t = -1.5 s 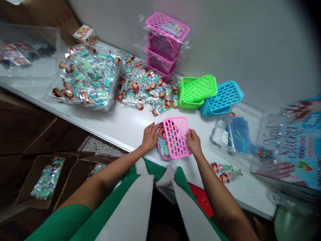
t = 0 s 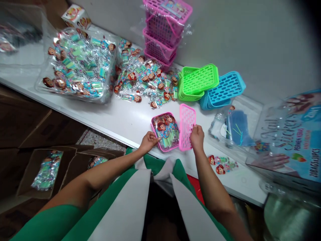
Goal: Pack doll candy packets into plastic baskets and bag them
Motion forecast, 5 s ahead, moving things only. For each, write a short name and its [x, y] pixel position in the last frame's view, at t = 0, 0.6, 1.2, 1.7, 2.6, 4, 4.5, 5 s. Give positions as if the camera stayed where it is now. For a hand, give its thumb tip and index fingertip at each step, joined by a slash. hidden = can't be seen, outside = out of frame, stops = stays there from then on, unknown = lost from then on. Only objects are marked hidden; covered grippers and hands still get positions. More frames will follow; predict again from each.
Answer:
pink perforated basket lid: [187, 127] [168, 133] [166, 133] [166, 133] [169, 132] [168, 133] [167, 132] [169, 130]
left hand: [162, 138]/[155, 136] [160, 135]/[156, 137] [158, 134]/[156, 137] [157, 134]/[150, 122] [154, 129]/[154, 121] [162, 126]/[160, 115] [174, 133]/[172, 116] [175, 135]/[173, 117]
right hand: [195, 126]/[191, 126] [180, 128]/[180, 126] [177, 125]/[174, 124] [177, 123]/[174, 118] [180, 124]/[178, 119] [174, 121]/[172, 118] [176, 120]/[174, 117] [173, 111]/[171, 113]

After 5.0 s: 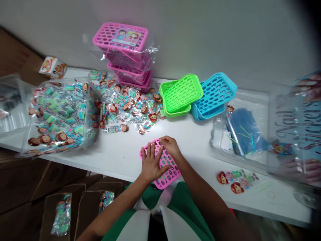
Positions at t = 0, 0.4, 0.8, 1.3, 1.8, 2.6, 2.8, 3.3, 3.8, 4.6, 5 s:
pink plastic basket with candy packets: [160, 165] [161, 163] [162, 163] [161, 165] [160, 165] [160, 161] [159, 160] [167, 154] stops
pink perforated basket lid: [160, 164] [161, 161] [163, 161] [162, 163] [162, 163] [167, 155] stops
left hand: [169, 167]/[163, 147] [171, 164]/[165, 147] [172, 164]/[166, 147] [172, 165]/[168, 149] [170, 167]/[166, 150] [143, 151]/[141, 141] [152, 150]/[147, 137] [168, 150]/[167, 137] [165, 143]/[163, 131] [151, 142]/[152, 136] [155, 156]/[156, 152]
right hand: [160, 140]/[159, 142] [168, 137]/[168, 137] [182, 164]/[180, 163] [175, 178]/[178, 165] [168, 184]/[170, 172] [181, 179]/[188, 171] [174, 161]/[178, 152] [184, 148]/[182, 143] [173, 145]/[180, 135] [179, 135]/[178, 131] [150, 139]/[150, 134]

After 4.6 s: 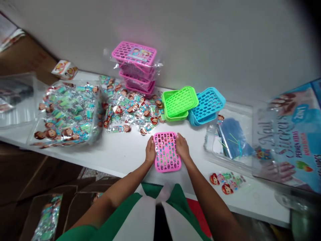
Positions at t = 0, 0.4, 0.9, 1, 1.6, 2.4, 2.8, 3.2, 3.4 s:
pink plastic basket with candy packets: [167, 153] [169, 154] [171, 155] [172, 154] [172, 154] [171, 154] [166, 157] [164, 163] [164, 163]
pink perforated basket lid: [167, 151] [169, 152] [170, 154] [172, 153] [171, 152] [171, 152] [166, 155] [165, 162] [165, 162]
left hand: [153, 141]/[153, 136] [156, 154]/[157, 151] [155, 157]/[157, 157] [157, 156]/[158, 157] [159, 156]/[156, 146] [163, 144]/[160, 135] [163, 145]/[159, 136] [170, 149]/[164, 136] [169, 149]/[164, 137]
right hand: [178, 137]/[177, 133] [151, 139]/[152, 134] [148, 137]/[153, 138] [151, 135]/[155, 137] [172, 131]/[172, 134] [180, 142]/[184, 135] [176, 151]/[176, 146] [231, 141]/[233, 140] [229, 142]/[231, 143]

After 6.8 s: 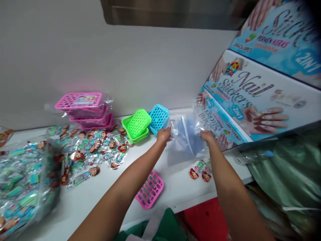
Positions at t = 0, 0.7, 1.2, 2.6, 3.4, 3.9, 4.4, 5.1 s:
clear plastic bag: [182, 139] [169, 137] [130, 167] [55, 233] [86, 227] outside outside outside
clear pack of bluish plastic bags: [190, 134] [187, 136] hidden [186, 142] stops
left hand: [173, 125]/[170, 131] [164, 131]/[158, 136] [120, 154]/[120, 155] outside [83, 225]/[86, 226] [77, 228]/[85, 228] outside/[85, 240] [48, 239]/[48, 239]
right hand: [199, 130]/[200, 131] [179, 132]/[179, 133] unknown

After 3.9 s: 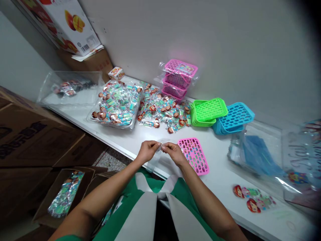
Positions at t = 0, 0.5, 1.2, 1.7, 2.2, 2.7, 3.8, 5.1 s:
clear plastic bag: [160, 154] [160, 161] [154, 153] [160, 149] [162, 151] [164, 144] [164, 146] [158, 144]
left hand: [162, 144]/[161, 148] [166, 151]/[165, 153] [144, 138]/[141, 138] [156, 148]/[153, 145] [164, 151]/[164, 146] [151, 136]/[153, 129] [155, 141]/[156, 137] [166, 146]/[165, 146]
right hand: [162, 147]/[162, 148] [164, 147]/[165, 150] [168, 146]/[163, 146] [159, 148]/[162, 151] [164, 146]/[163, 149] [178, 140]/[176, 141] [171, 146]/[171, 149] [198, 144]/[197, 143]

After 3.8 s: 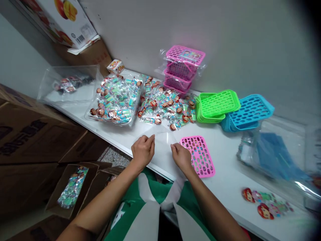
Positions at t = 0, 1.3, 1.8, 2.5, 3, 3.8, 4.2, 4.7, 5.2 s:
pink plastic basket with candy packets: [198, 157] [204, 157] [203, 161] [204, 161] [195, 163] [192, 163] [190, 161] [185, 165] [183, 166]
pink perforated basket lid: [198, 156] [204, 156] [202, 159] [207, 166] [195, 164] [192, 162] [190, 161] [185, 164] [184, 165]
clear plastic bag: [164, 146] [158, 142] [161, 140] [161, 142] [158, 141] [165, 139] [165, 141] [161, 144] [161, 144]
left hand: [153, 141]/[154, 136] [166, 145]/[166, 144] [175, 148]/[173, 149] [170, 142]/[170, 141] [168, 145]/[169, 145] [177, 143]/[175, 143] [173, 153]/[168, 147] [161, 154]/[160, 155] [164, 154]/[161, 156]
right hand: [172, 145]/[172, 149] [203, 143]/[201, 142] [199, 148]/[196, 148] [204, 161]/[195, 148] [190, 157]/[183, 148] [180, 146]/[178, 141] [181, 146]/[177, 144] stops

